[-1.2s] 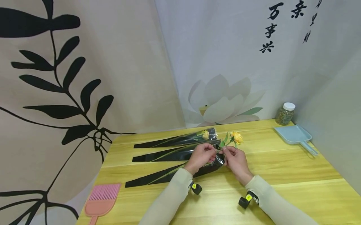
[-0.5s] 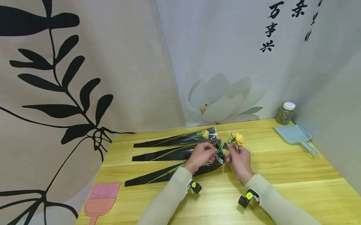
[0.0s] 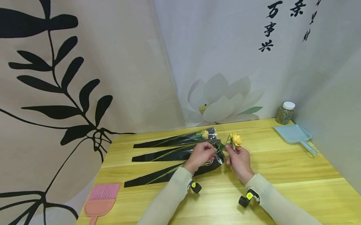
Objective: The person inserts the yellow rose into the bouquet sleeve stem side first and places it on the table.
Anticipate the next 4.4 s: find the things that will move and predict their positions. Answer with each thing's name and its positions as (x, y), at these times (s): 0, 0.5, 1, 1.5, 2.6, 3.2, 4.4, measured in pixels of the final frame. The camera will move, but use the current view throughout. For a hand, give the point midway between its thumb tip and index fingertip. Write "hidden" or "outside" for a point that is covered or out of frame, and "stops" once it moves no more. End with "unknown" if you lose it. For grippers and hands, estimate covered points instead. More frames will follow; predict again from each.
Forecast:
yellow rose: (235, 139) (229, 141) (226, 143) (224, 144) (222, 148) (218, 152) (213, 163)
black and clear bouquet sleeve: (171, 173) (171, 172) (171, 170) (170, 170) (169, 169) (170, 168) (173, 165)
right hand: (223, 145) (217, 148) (215, 151) (215, 149) (221, 147) (216, 150) (211, 158)

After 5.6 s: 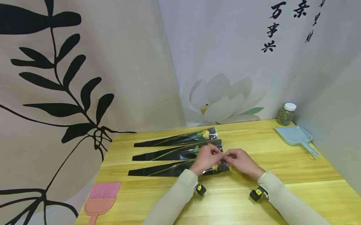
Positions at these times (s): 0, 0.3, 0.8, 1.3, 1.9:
black and clear bouquet sleeve: (176, 169) (176, 169) (167, 169) stops
left hand: (220, 154) (218, 154) (202, 161) (198, 165) (195, 166)

